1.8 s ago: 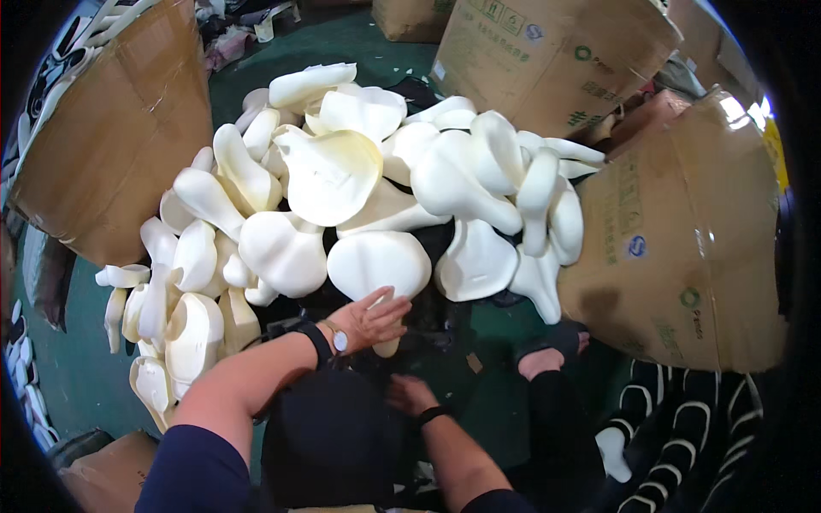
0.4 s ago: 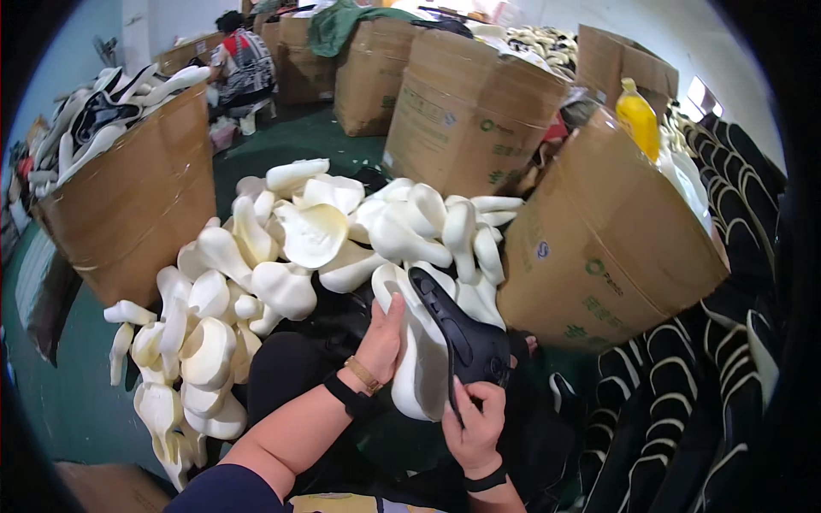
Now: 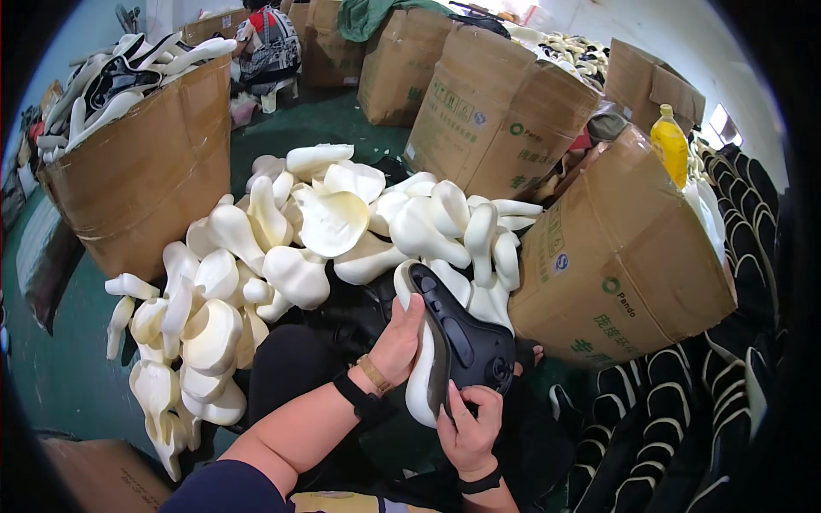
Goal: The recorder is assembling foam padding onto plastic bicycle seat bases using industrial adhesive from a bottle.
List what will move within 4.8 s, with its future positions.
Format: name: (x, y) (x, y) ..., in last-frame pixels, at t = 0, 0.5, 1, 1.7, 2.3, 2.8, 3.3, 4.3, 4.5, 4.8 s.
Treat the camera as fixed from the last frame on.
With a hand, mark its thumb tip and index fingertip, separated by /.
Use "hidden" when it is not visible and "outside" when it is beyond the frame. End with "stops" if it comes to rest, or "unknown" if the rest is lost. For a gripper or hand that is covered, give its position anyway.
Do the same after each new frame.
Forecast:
white foam saddle pad: (422, 353) (447, 347) (448, 358) hidden hidden hidden hidden hidden hidden hidden
black plastic seat base: (470, 339) (460, 347) (453, 357) hidden hidden hidden hidden hidden hidden hidden
white foam saddle pad: (296, 274) (296, 274) (296, 274) (296, 274) (298, 277) (294, 289) (300, 316) (422, 341) (412, 342) (410, 349)
black plastic seat base: hidden hidden hidden (390, 302) (390, 302) (399, 300) (483, 335) (473, 366) (461, 363) (454, 361)
left hand: (414, 293)/(429, 291) (441, 328)/(433, 304) (435, 338)/(446, 311) (232, 227)/(246, 216) (302, 271)/(299, 267) (329, 288)/(308, 261) (312, 332)/(291, 303) (415, 280)/(431, 271) stops

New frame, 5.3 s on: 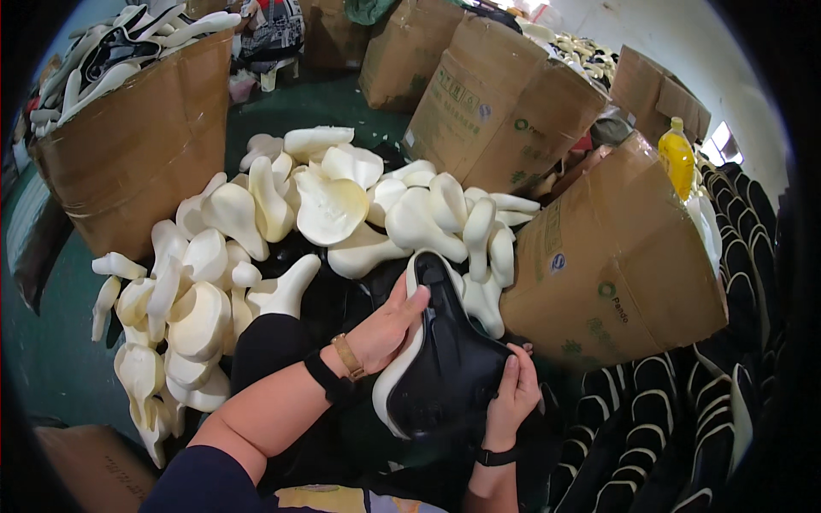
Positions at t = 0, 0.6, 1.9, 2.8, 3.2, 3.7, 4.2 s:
white foam saddle pad: (281, 291) (281, 291) (284, 303) (412, 296) (417, 368) (417, 355) (414, 329)
black plastic seat base: hidden hidden hidden (530, 343) (539, 372) (514, 310) (465, 353)
left hand: (426, 290)/(431, 265) (430, 314)/(425, 270) (311, 294)/(295, 264) (446, 318)/(456, 232) (453, 393)/(479, 319) (459, 337)/(458, 318) (425, 262)/(435, 247)
right hand: (514, 357)/(508, 348) (495, 350)/(506, 333) (414, 322)/(420, 318) (614, 305)/(603, 297) (608, 329)/(596, 319) (540, 345)/(535, 338) (528, 362)/(532, 343)

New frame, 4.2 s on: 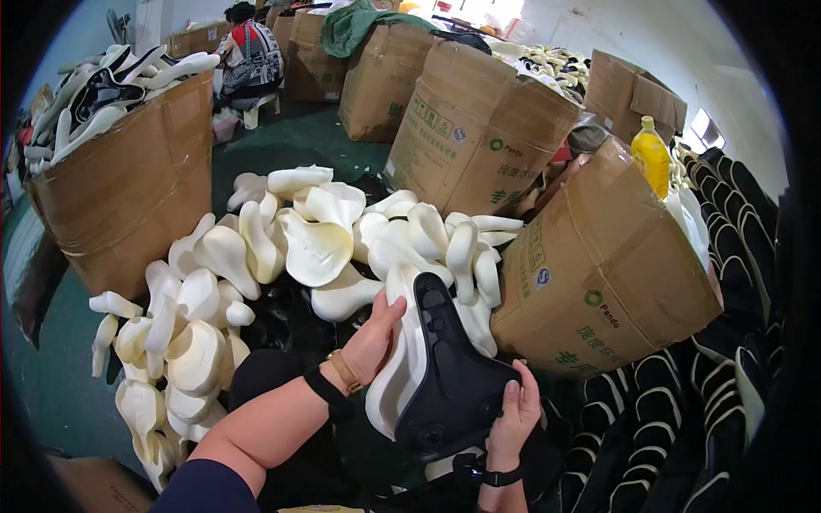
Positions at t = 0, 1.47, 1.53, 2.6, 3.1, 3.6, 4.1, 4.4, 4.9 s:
white foam saddle pad: (399, 359) (420, 366) (416, 366) hidden hidden hidden hidden hidden hidden
black plastic seat base: (450, 378) (426, 368) (422, 368) hidden hidden hidden hidden hidden hidden
white foam saddle pad: (343, 295) (343, 295) (343, 295) (343, 295) (343, 295) (343, 295) (329, 298) (282, 319) (242, 309)
left hand: (402, 296)/(413, 279) (423, 328)/(418, 292) (420, 327)/(416, 292) (239, 214)/(260, 205) (224, 337)/(225, 335) (297, 368)/(296, 364) (336, 313)/(317, 276) (279, 314)/(270, 304) (191, 286)/(222, 278)
right hand: (513, 382)/(516, 363) (493, 362)/(497, 346) (491, 364)/(499, 346) unknown

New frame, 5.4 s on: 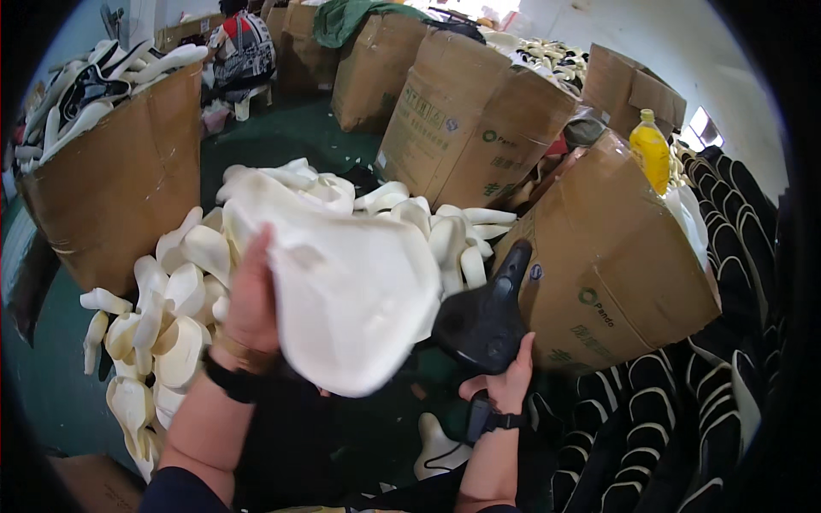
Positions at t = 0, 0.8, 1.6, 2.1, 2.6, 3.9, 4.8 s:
white foam saddle pad: (346, 289) (383, 351) (403, 344) (394, 355) (401, 353) hidden hidden
black plastic seat base: (485, 318) (423, 332) (413, 346) (403, 356) (407, 355) hidden hidden
yellow-stained foam saddle pad: (294, 246) (294, 246) (294, 246) (294, 246) (294, 246) (294, 246) (319, 292)
left hand: (265, 226)/(312, 219) (371, 304)/(382, 302) (388, 332)/(394, 308) (373, 335)/(396, 324) (379, 337)/(396, 313) (228, 248)/(236, 243) (295, 275)/(288, 273)
right hand: (529, 334)/(514, 321) (413, 402)/(415, 379) (374, 417)/(377, 391) (424, 398)/(438, 376) (435, 384)/(444, 358) (465, 350)/(462, 337) (364, 320)/(357, 327)

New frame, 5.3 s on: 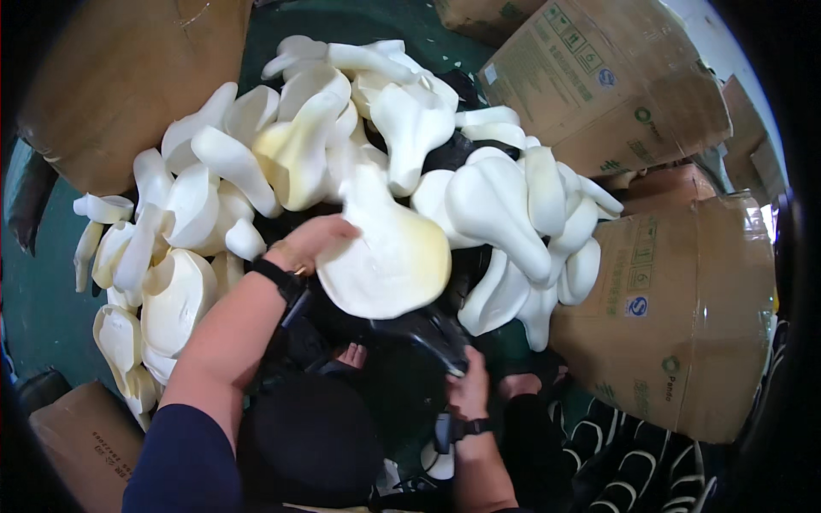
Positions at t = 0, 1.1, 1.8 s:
yellow-stained foam saddle pad: (382, 254) (461, 354) (487, 335)
black plastic seat base: (423, 331) (371, 393) (376, 385)
left hand: (357, 231)/(366, 232) (85, 157)/(348, 84) (472, 244)/(483, 237)
right hand: (470, 348)/(463, 351) (384, 398)/(405, 382) (405, 387)/(410, 382)

